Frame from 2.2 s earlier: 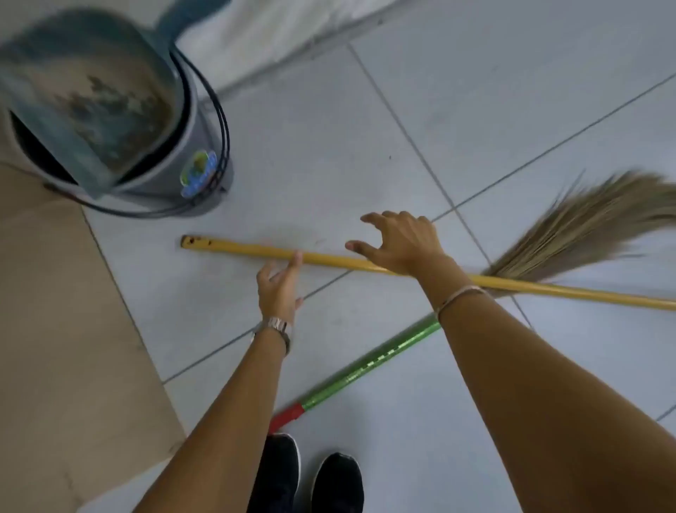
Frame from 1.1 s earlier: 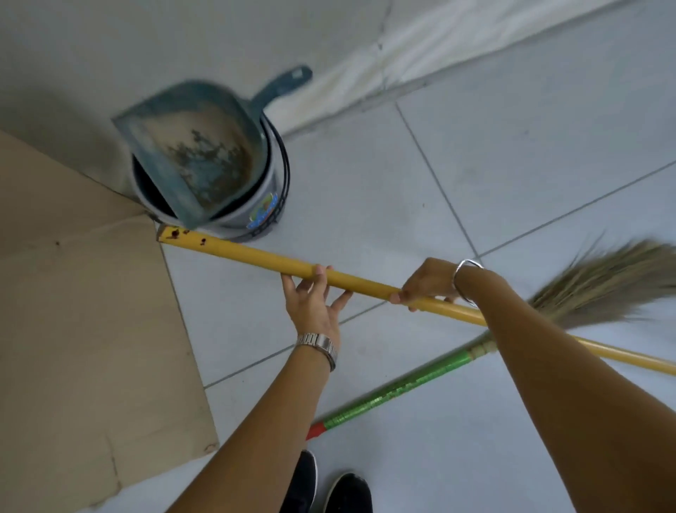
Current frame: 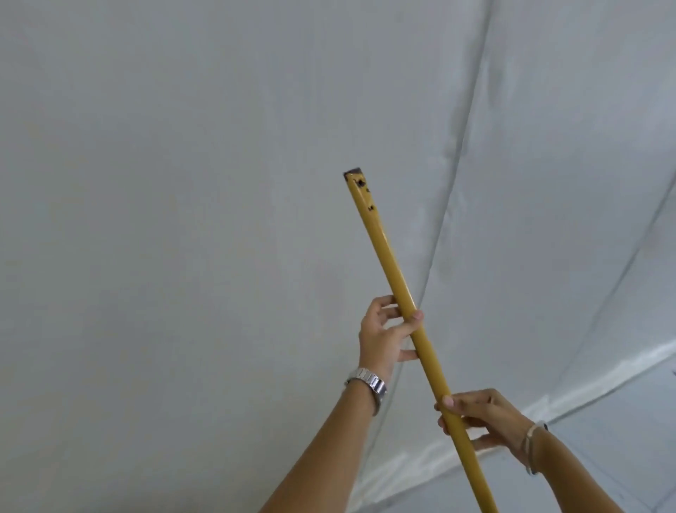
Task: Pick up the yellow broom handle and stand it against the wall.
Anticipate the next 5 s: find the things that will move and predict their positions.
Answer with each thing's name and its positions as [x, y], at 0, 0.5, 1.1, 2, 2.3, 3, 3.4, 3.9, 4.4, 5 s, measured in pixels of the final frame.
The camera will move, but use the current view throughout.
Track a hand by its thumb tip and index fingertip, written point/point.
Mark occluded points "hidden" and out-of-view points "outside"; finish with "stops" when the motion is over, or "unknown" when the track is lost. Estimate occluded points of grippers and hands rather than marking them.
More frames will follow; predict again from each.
yellow-handled dust mop: [458, 434] [575, 412] [290, 308] outside outside outside outside outside outside outside
left hand: [422, 317]/[404, 301] [598, 165]/[551, 143] outside outside outside outside outside outside outside outside
right hand: [441, 408]/[436, 418] [564, 314]/[529, 331] [310, 49]/[297, 117] outside outside outside outside outside outside outside

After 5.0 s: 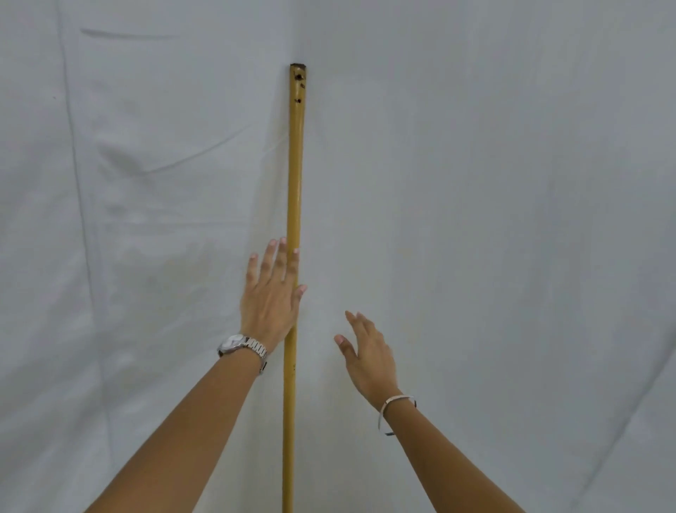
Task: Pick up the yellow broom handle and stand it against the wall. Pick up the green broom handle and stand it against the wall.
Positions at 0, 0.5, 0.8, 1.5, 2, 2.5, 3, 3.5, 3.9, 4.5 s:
left hand: [301, 282]/[291, 247] [469, 430]/[446, 384] outside outside outside outside outside outside outside [641, 386]/[596, 341]
right hand: [339, 334]/[347, 311] [484, 438]/[497, 407] outside outside outside outside outside outside outside outside

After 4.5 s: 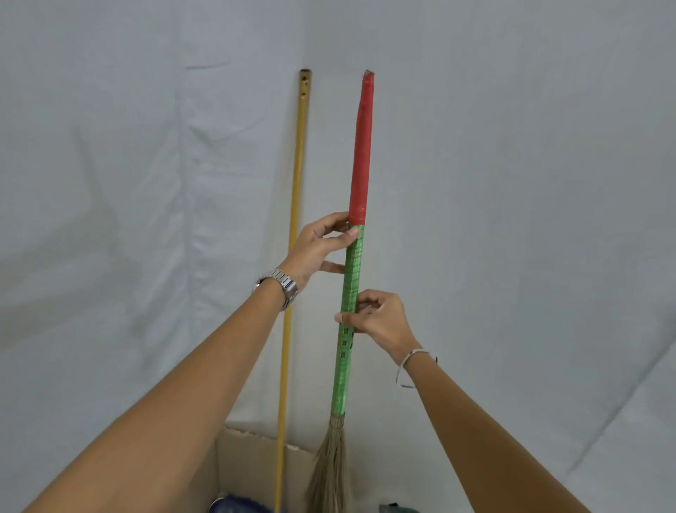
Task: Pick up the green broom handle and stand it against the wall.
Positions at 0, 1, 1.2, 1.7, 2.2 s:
straw broom with green and red handle: [340, 386] [201, 374] [206, 384] stops
left hand: [357, 233]/[360, 219] [233, 305]/[236, 298] [230, 324]/[232, 319] [220, 333]/[218, 325] [223, 333]/[218, 328]
right hand: [334, 320]/[345, 312] [217, 355]/[222, 350] [217, 370]/[220, 363] [216, 375]/[220, 369] [219, 375]/[219, 369]

